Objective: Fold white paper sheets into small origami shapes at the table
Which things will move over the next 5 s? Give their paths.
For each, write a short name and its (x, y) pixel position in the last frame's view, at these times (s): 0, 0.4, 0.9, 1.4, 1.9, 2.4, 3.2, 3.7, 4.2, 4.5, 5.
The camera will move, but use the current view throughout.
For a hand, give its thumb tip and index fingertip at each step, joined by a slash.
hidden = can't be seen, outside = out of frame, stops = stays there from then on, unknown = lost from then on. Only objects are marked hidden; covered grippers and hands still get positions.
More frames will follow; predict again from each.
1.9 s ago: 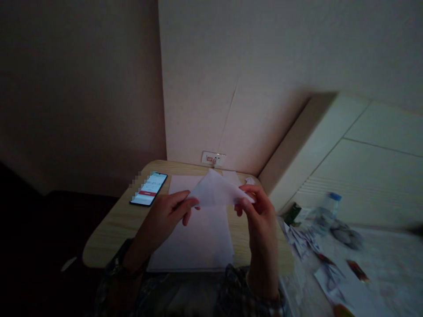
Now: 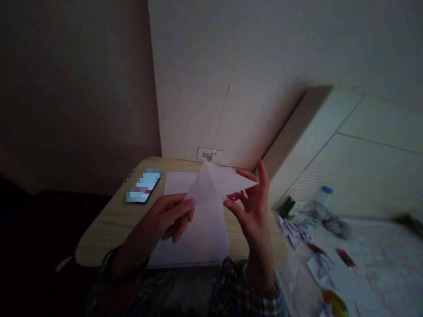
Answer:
folded white paper triangle: (214, 183) (205, 190) (199, 200) (185, 195) (178, 200) (178, 203) (184, 210) (185, 214) (211, 192) (215, 195) (206, 206)
left hand: (196, 200)/(188, 220) (186, 194)/(176, 218) (191, 193)/(184, 180) (190, 191)/(182, 186) (188, 187)/(186, 190) (174, 181)/(183, 191) (179, 179)/(189, 193) (182, 180)/(191, 193) (206, 199)/(205, 189) (204, 199)/(202, 199) (195, 192)/(194, 197)
right hand: (226, 197)/(251, 166) (218, 202)/(216, 195) (219, 198)/(215, 201) (210, 199)/(210, 204) (203, 201)/(203, 205) (200, 203)/(200, 213) (196, 208)/(196, 217) (196, 213)/(194, 223) (218, 193)/(214, 201) (219, 195)/(219, 200) (224, 195)/(226, 210)

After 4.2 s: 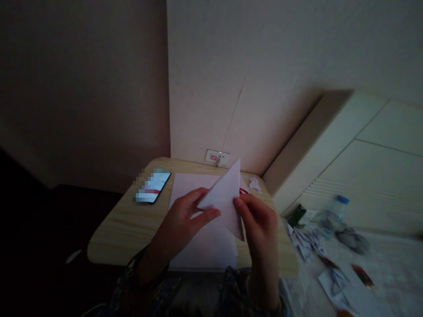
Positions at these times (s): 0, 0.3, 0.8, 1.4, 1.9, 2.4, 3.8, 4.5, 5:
folded white paper triangle: (225, 199) (230, 202) (220, 213) (215, 211) (213, 209) (213, 208) (225, 196) (225, 195) (226, 186)
left hand: (221, 206)/(220, 195) (219, 206)/(216, 206) (210, 198)/(209, 203) (206, 195)/(208, 199) (202, 193)/(202, 199) (201, 193)/(199, 197) (215, 204)/(214, 211) (211, 205)/(208, 217) (214, 200)/(209, 213)
right hand: (233, 200)/(228, 208) (234, 202)/(234, 207) (238, 203)/(240, 218) (241, 202)/(240, 208) (248, 200)/(254, 209) (247, 200)/(249, 202) (219, 206)/(221, 203) (249, 204)/(254, 201) (223, 205)/(227, 205)

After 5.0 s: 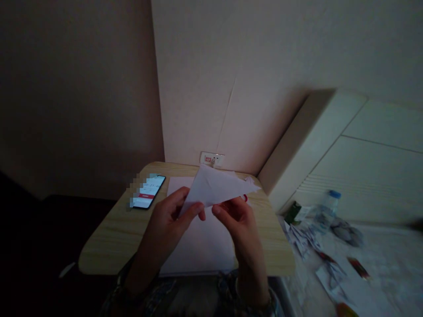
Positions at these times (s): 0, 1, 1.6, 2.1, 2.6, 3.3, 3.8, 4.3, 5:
folded white paper triangle: (215, 188) (217, 193) (217, 196) (213, 198) (213, 194) (215, 197) (217, 192) (218, 194) (233, 191)
left hand: (203, 202)/(199, 215) (206, 207)/(203, 218) (204, 209)/(201, 220) (201, 210)/(198, 222) (202, 209)/(199, 220) (202, 211)/(199, 222) (206, 208)/(205, 219) (208, 211)/(206, 220) (201, 209)/(199, 206)
right hand: (212, 206)/(217, 206) (235, 201)/(236, 204) (219, 205)/(222, 204) (247, 201)/(251, 207) (211, 209)/(214, 208) (255, 200)/(257, 205) (229, 204)/(233, 212) (225, 203)/(227, 208) (241, 201)/(244, 207)

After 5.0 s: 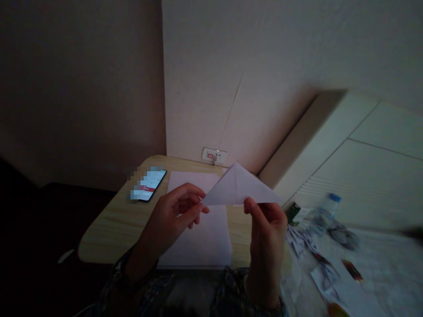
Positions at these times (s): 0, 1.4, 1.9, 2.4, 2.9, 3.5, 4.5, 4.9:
folded white paper triangle: (238, 188) (209, 203) (208, 209) (205, 216) (209, 203) (213, 214) (217, 222) (219, 221)
left hand: (204, 205)/(202, 201) (201, 199)/(202, 182) (202, 198)/(198, 179) (202, 198)/(200, 184) (210, 204)/(204, 179) (212, 215)/(212, 207) (214, 220)/(217, 209) (214, 215)/(216, 208)
right hand: (246, 198)/(248, 204) (233, 204)/(224, 197) (218, 208)/(229, 182) (232, 200)/(239, 184) (239, 196)/(243, 198) (226, 203)/(224, 203) (220, 208)/(222, 210) (223, 204)/(226, 209)

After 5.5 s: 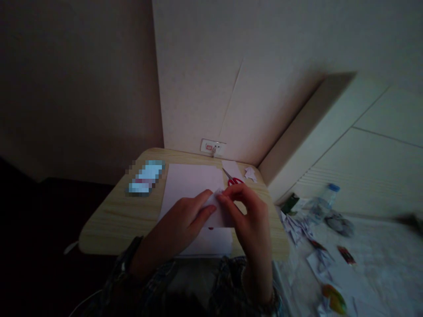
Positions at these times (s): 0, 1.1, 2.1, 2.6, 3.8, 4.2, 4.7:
folded white paper triangle: (218, 213) (218, 212) (205, 207) (190, 206) (195, 197) (195, 197) (190, 203)
left hand: (214, 206)/(215, 205) (216, 207)/(216, 206) (199, 189)/(192, 185) (198, 190)/(189, 179) (194, 186)/(186, 189) stops
right hand: (220, 195)/(223, 198) (222, 193)/(224, 198) (223, 196)/(225, 200) (209, 205)/(211, 211) (213, 200)/(217, 211) (211, 202)/(216, 212) (210, 203)/(213, 213)

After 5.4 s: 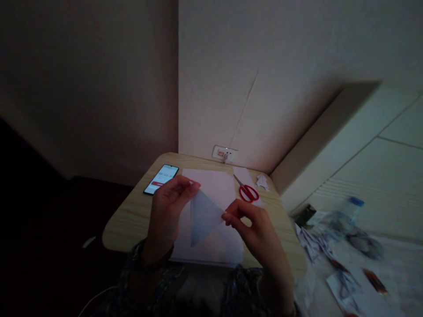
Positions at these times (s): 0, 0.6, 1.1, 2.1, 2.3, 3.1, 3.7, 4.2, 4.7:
folded white paper triangle: (203, 216) (204, 216) (210, 200) (219, 194) (226, 190) (231, 187) (238, 186) (240, 183) (236, 183)
left hand: (200, 184)/(194, 187) (197, 182)/(195, 185) (209, 189)/(204, 179) (213, 190)/(213, 195) (214, 191)/(213, 197) (216, 193)/(208, 203) (216, 196)/(215, 200) (216, 194)/(216, 201) (212, 193)/(211, 199)
right hand: (221, 214)/(225, 224) (222, 213)/(226, 224) (227, 203)/(229, 213) (238, 201)/(239, 212) (242, 200)/(244, 211) (247, 199)/(248, 209) (251, 197)/(252, 207) (253, 197)/(254, 206) (249, 195)/(250, 204)

